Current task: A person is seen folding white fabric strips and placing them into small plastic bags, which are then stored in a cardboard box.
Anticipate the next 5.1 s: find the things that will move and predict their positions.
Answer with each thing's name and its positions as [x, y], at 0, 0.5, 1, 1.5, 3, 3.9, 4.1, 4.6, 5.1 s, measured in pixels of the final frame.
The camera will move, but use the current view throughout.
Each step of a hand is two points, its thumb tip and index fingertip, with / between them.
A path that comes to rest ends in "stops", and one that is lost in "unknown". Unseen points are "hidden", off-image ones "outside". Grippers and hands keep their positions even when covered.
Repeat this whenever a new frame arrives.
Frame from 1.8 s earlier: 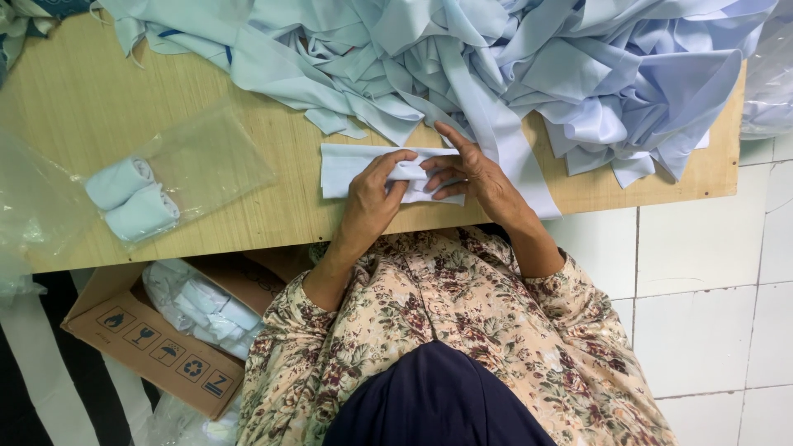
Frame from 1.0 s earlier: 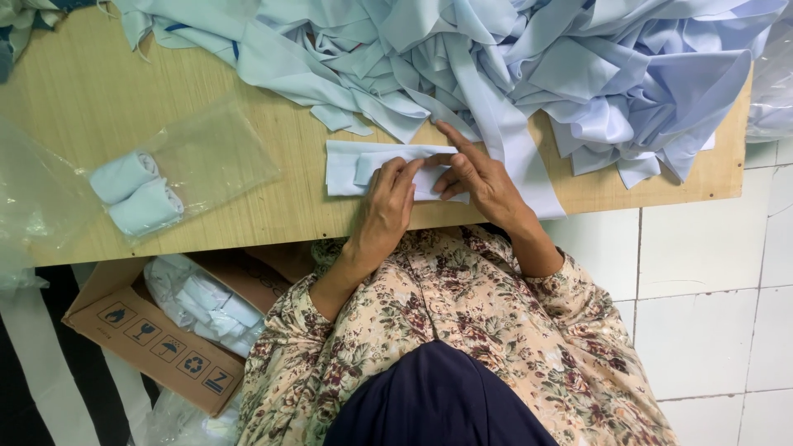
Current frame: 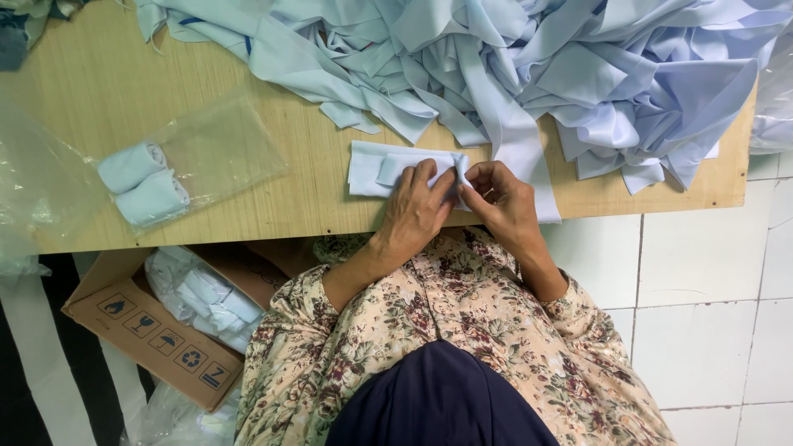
small folded pale blue fabric roll: [409, 173] [404, 173] [392, 179] [381, 184] [372, 181] [369, 175] [370, 172] [365, 183] [359, 194]
left hand: [450, 197]/[453, 175] [434, 177]/[436, 147] [420, 198]/[433, 157] [407, 207]/[421, 164] [389, 217]/[379, 199] [371, 179]/[354, 163] [380, 189]/[363, 172] [329, 175]/[318, 165] [276, 164]/[265, 158]
right hand: [459, 189]/[467, 179] [458, 191]/[448, 168] [458, 206]/[427, 196] [428, 221]/[411, 210] [405, 208]/[395, 181] [391, 162]/[399, 148] [389, 154]/[396, 141] [380, 178]/[392, 155] [378, 192]/[383, 167]

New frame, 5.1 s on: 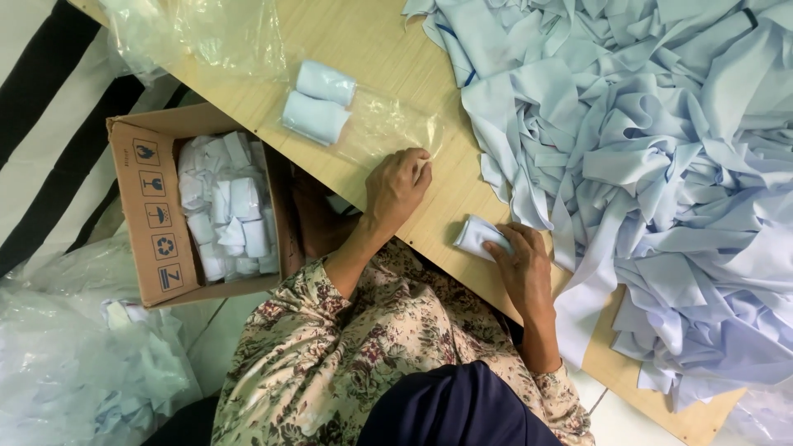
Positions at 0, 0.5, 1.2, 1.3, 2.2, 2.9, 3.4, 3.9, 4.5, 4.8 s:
small folded pale blue fabric roll: [483, 239] [468, 204] [435, 169] [432, 167] [398, 126] [363, 94] stops
small clear plastic bag with fabric rolls: [362, 121] [380, 143] [387, 147] [387, 148] [383, 136] [355, 114] stops
left hand: [427, 167]/[424, 157] [436, 191]/[431, 188] [452, 203]/[448, 200] [453, 199]/[448, 192] [447, 188]/[444, 138] [428, 151]/[415, 109] [516, 196]/[523, 150] [591, 264]/[611, 248] [520, 223]/[531, 185] [498, 200]/[507, 160]
right hand: [484, 246]/[498, 232] [469, 202]/[471, 196] [443, 172]/[451, 168] [444, 172]/[454, 174] [441, 168]/[446, 137] [513, 178]/[518, 145] [607, 242]/[628, 221] [715, 268]/[733, 263] [604, 290]/[597, 278] [640, 270]/[651, 253]

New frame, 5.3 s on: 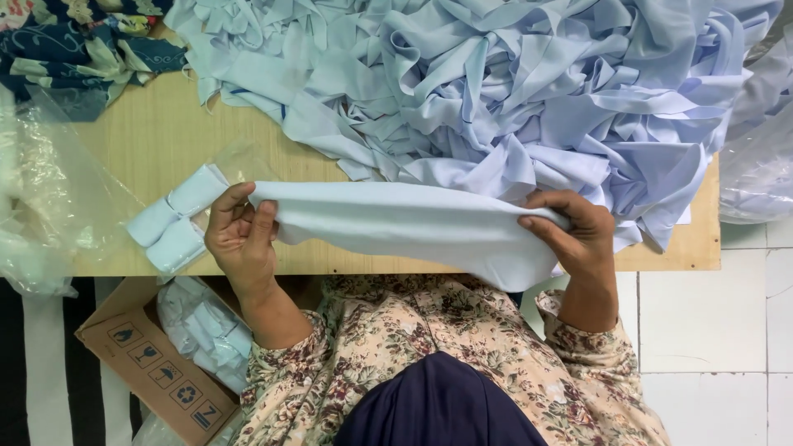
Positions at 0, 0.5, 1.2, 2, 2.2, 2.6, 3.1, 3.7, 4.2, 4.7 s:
wide pale blue fabric strip: [409, 223] [416, 240] [428, 245] stops
tapered pale blue fabric strip: [477, 173] [477, 173] [463, 179] [456, 184] [453, 169] [437, 211] [443, 170] [416, 198] [403, 197] [415, 198]
left hand: [268, 206]/[249, 190] [314, 225]/[321, 203] [407, 173]/[402, 162] [360, 187]/[361, 176] [345, 161]/[341, 150] [342, 202]/[350, 164] [305, 158]/[308, 136] [305, 176]/[304, 149] [277, 205]/[279, 172] [358, 191]/[353, 149]
right hand: [521, 220]/[528, 208] [507, 220]/[507, 212] [506, 155]/[500, 129] [585, 153]/[594, 153] [579, 160]/[594, 159] [568, 205]/[564, 196] [593, 167]/[597, 164] [498, 254]/[488, 243] [468, 213]/[459, 196] [468, 214]/[459, 196]

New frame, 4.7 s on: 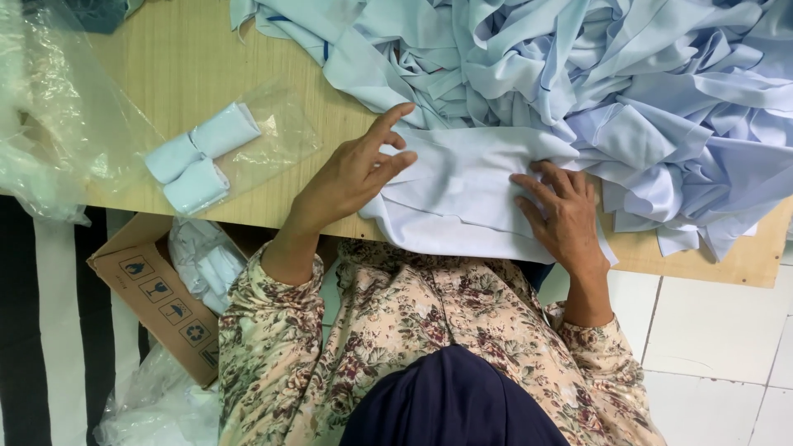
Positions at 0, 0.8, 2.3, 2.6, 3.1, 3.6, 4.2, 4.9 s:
wide pale blue fabric strip: [473, 237] [460, 233] [462, 220] [458, 213] [457, 212] [460, 220] stops
tapered pale blue fabric strip: [471, 173] [472, 179] [470, 171] [467, 167] [469, 166] [467, 201] stops
left hand: [413, 158]/[412, 108] [342, 220]/[332, 236] [330, 202]/[346, 196] [375, 150]/[369, 123] [379, 160]/[381, 152] [369, 188]/[375, 190] [372, 183]/[378, 185] [395, 179]/[393, 174]
right hand: [519, 197]/[513, 176] [555, 212]/[536, 208] [562, 189]/[564, 180] [554, 154]/[572, 141] [566, 174]/[569, 169] [559, 227]/[553, 225] [557, 232]/[548, 227] [528, 202]/[534, 184]

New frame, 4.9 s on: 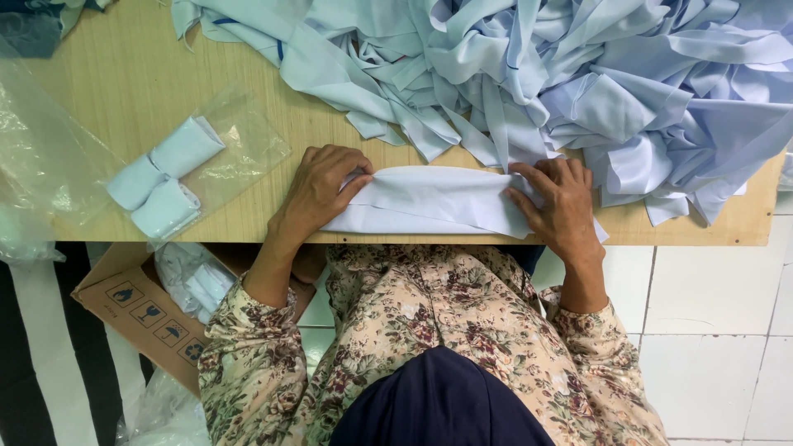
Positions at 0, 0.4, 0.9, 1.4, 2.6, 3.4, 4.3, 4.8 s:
tapered pale blue fabric strip: [446, 197] [439, 194] [440, 194] [442, 206] [436, 198] [436, 204] [448, 209] [451, 215]
left hand: [370, 178]/[368, 173] [359, 179]/[357, 168] [350, 200]/[347, 190] [345, 212]/[345, 207] [366, 173]/[362, 166] [338, 187]/[351, 187] [439, 210]/[447, 207] [453, 220]/[446, 220]
right hand: [511, 186]/[514, 167] [493, 226]/[505, 208] [507, 227]/[506, 221] [512, 251]/[508, 249] [498, 193]/[504, 181] [508, 192]/[505, 195] [519, 209]/[514, 216] [534, 212]/[524, 217]

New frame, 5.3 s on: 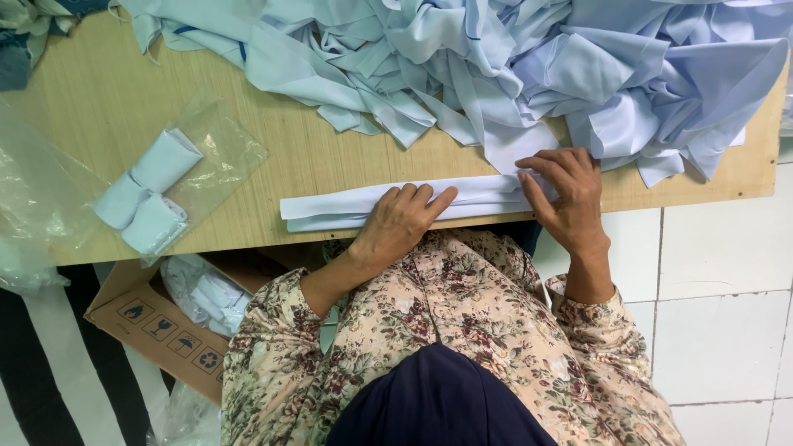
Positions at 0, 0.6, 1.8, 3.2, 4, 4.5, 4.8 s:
wide pale blue fabric strip: [428, 208] [422, 208] [386, 214] [385, 213] [407, 205] stops
tapered pale blue fabric strip: [428, 199] [423, 199] [386, 205] [385, 204] [405, 198] stops
left hand: [430, 201]/[450, 188] [451, 197]/[485, 184] [457, 199]/[462, 181] [452, 198]/[454, 189] [480, 175]/[482, 165] [469, 162]/[470, 147] [465, 161]/[470, 152]
right hand: [525, 171]/[519, 164] [509, 186]/[522, 181] [480, 180]/[471, 145] [471, 204]/[501, 190] [492, 175]/[497, 162] [495, 182]/[488, 171] [477, 177]/[497, 158]

